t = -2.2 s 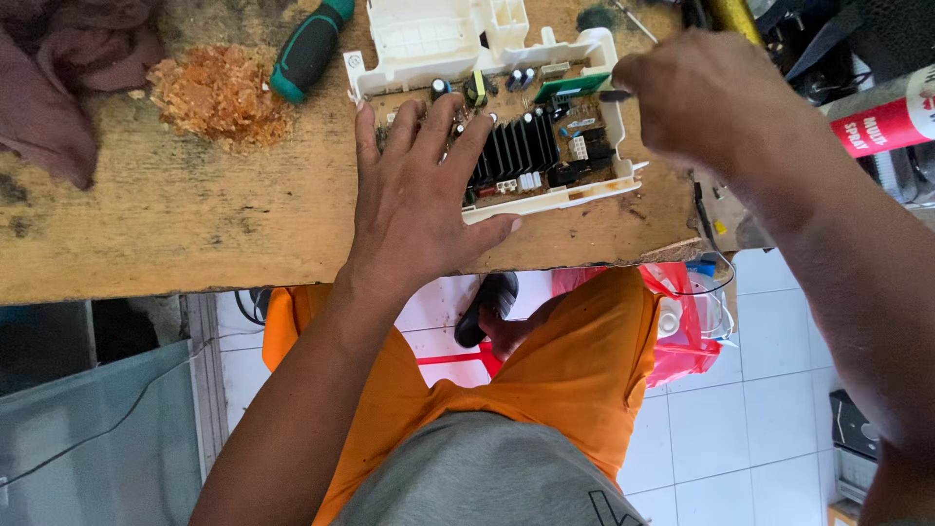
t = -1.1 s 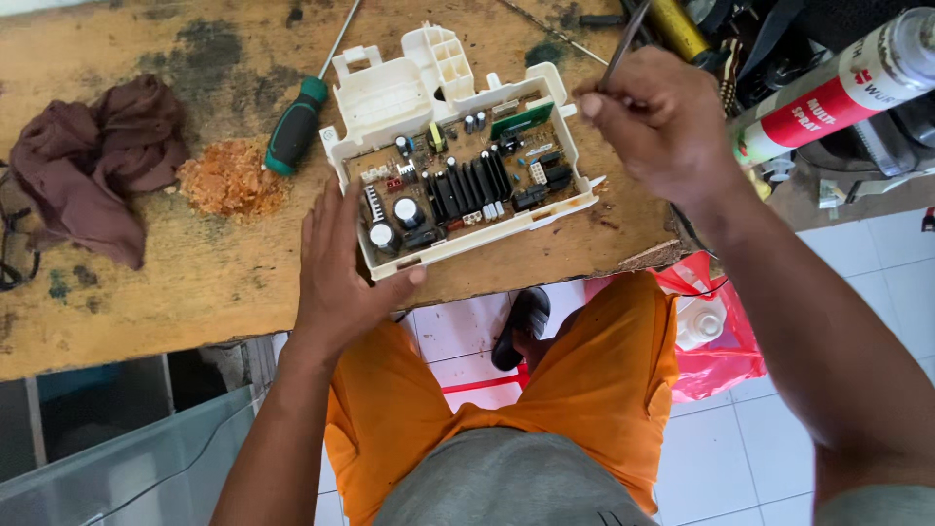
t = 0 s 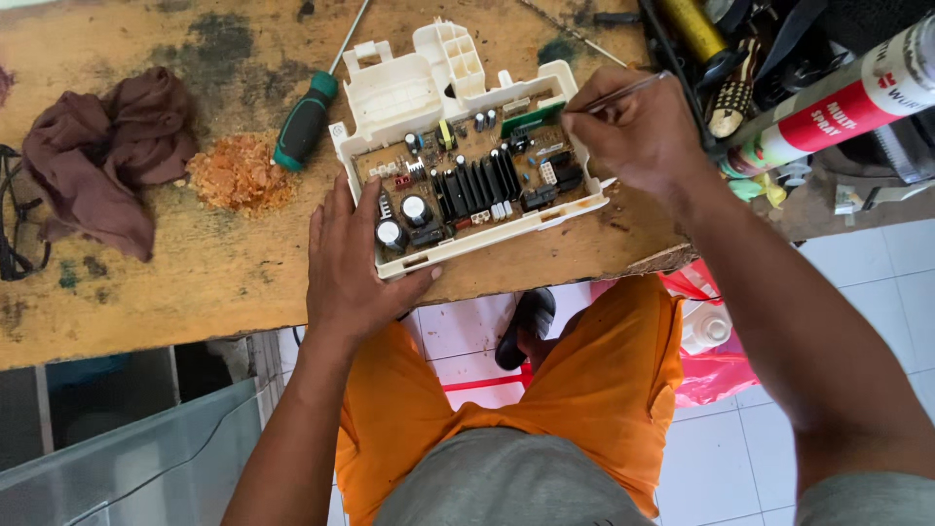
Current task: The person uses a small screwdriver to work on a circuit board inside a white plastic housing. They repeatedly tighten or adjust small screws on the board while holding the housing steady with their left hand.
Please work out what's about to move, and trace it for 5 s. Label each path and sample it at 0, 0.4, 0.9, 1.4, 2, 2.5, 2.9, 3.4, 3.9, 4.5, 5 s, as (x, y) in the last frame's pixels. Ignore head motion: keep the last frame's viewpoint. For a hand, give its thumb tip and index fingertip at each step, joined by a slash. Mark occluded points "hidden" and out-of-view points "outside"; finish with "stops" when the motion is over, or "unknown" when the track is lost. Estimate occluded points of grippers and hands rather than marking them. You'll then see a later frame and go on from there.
thin metal flat-tipped tool: (602, 101) (602, 102) (583, 108) (582, 109) (579, 94) (574, 84) (567, 84) (573, 84) (577, 78) (584, 87) (582, 90)
right hand: (567, 115)/(569, 124) (579, 116)/(572, 121) (549, 121)/(556, 128) (547, 124)/(552, 133) (546, 118)/(553, 125) (545, 100)/(554, 103) (549, 105)/(550, 106) (546, 88)/(552, 108) (564, 91)/(567, 82) (567, 87)/(580, 84) (557, 82)/(565, 98)

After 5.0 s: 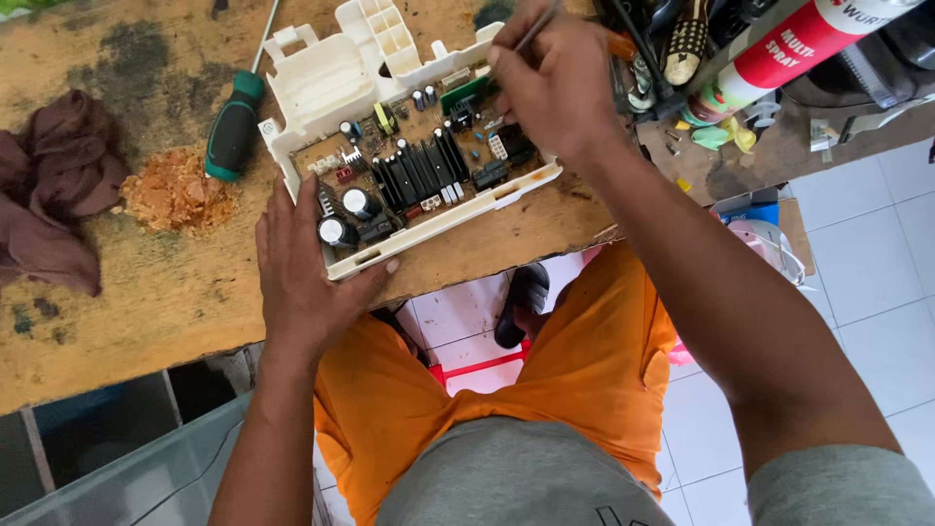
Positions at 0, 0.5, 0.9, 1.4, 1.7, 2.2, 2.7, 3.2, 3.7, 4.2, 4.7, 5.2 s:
thin metal flat-tipped tool: (517, 51) (520, 45) (514, 44) (524, 51) (525, 58) (509, 42) (510, 45) (496, 65) (527, 59) (514, 57) (527, 49) (514, 51)
right hand: (489, 46)/(501, 62) (503, 43)/(513, 45) (497, 45)/(508, 47) (506, 48)/(520, 43) (492, 63)/(500, 73) (498, 47)/(500, 52) (487, 46)/(492, 52) (475, 65)/(483, 66) (505, 54)/(521, 50) (490, 55)/(500, 71) (501, 47)/(519, 43) (485, 55)/(500, 74)

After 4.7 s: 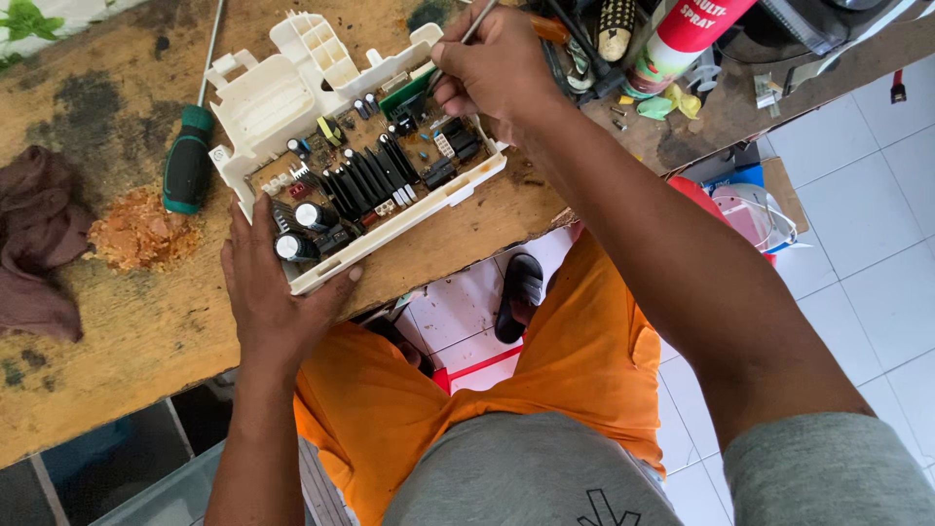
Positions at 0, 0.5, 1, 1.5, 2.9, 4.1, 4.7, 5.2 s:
thin metal flat-tipped tool: (459, 47) (440, 51) (456, 48) (492, 35) (477, 40) (473, 39) (467, 29) (472, 43)
right hand: (433, 48)/(449, 42) (413, 58)/(430, 74) (431, 54)/(442, 47) (453, 49)/(467, 47) (444, 48)/(458, 68) (456, 46)/(452, 51) (446, 31)/(456, 33) (464, 42)/(454, 38)

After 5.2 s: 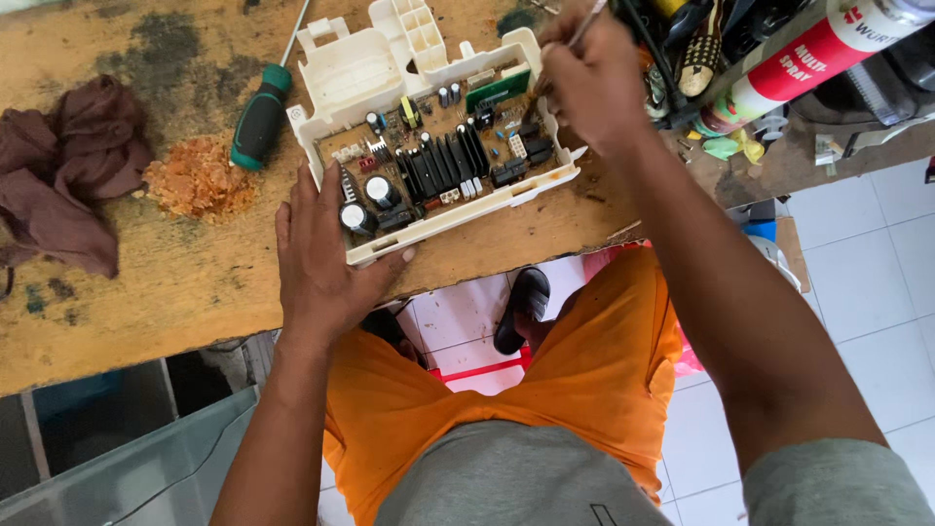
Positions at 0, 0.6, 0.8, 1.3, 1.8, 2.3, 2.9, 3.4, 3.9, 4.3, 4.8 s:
thin metal flat-tipped tool: (562, 56) (580, 132) (576, 137) (562, 170) (564, 163) (565, 167) (566, 150) (567, 128) (579, 110) (563, 136) (576, 113)
right hand: (554, 53)/(547, 48) (552, 137)/(550, 126) (556, 145)/(550, 124) (529, 162)/(528, 145) (537, 142)/(526, 151) (532, 152)/(529, 139) (533, 134)/(548, 157) (528, 122)/(530, 124) (537, 107)/(543, 113) (528, 130)/(524, 129) (534, 106)/(544, 118)

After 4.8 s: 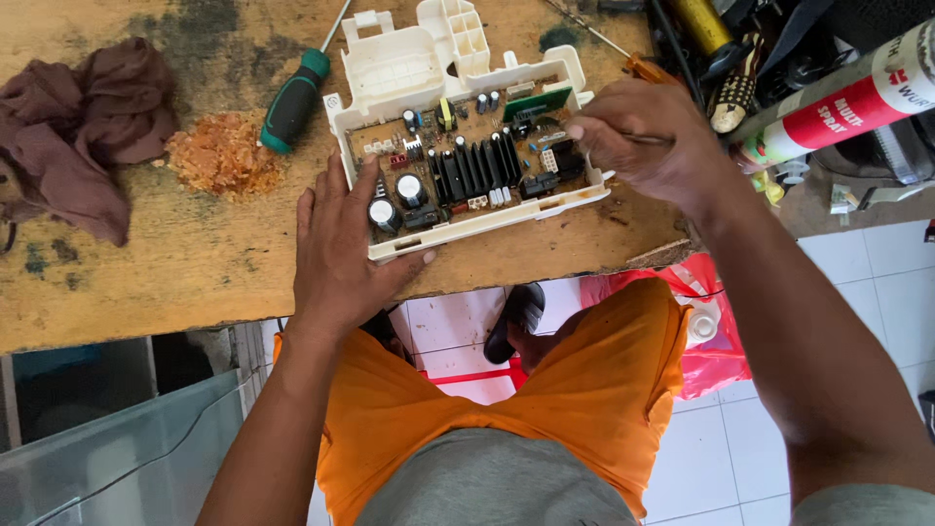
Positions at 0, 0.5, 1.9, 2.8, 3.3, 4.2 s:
thin metal flat-tipped tool: (611, 136) (618, 134) (616, 152) (628, 126) (656, 145) (652, 148)
right hand: (571, 124)/(578, 137) (586, 115)/(616, 145) (581, 135)/(599, 155) (580, 108)/(654, 147) (642, 98)/(626, 144) (619, 152)/(622, 154)

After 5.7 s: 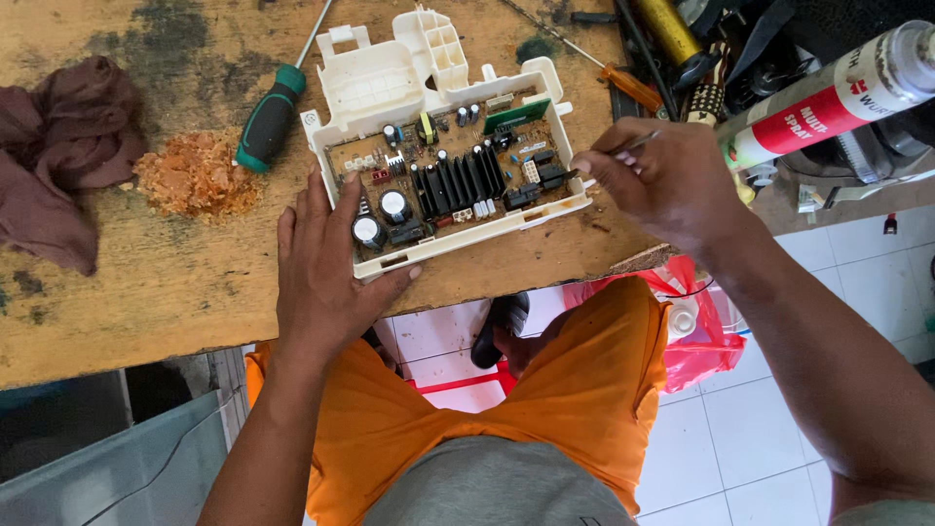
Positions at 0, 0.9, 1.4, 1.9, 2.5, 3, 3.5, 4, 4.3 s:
thin metal flat-tipped tool: (600, 162) (618, 198) (610, 212) (625, 179) (612, 221) (630, 176) (599, 212) (599, 204) (601, 199)
left hand: (418, 270)/(353, 177) (417, 268)/(354, 177) (407, 271)/(357, 179) (407, 272)/(356, 178) (401, 277)/(367, 201) (400, 276)/(371, 203) (396, 275)/(369, 202) stops
right hand: (578, 155)/(595, 175) (601, 195)/(598, 196) (597, 196)/(589, 200) (598, 187)/(593, 183) (598, 212)/(584, 215) (604, 180)/(602, 176) (574, 201)/(576, 205) (579, 200)/(576, 194) (583, 181)/(577, 192)

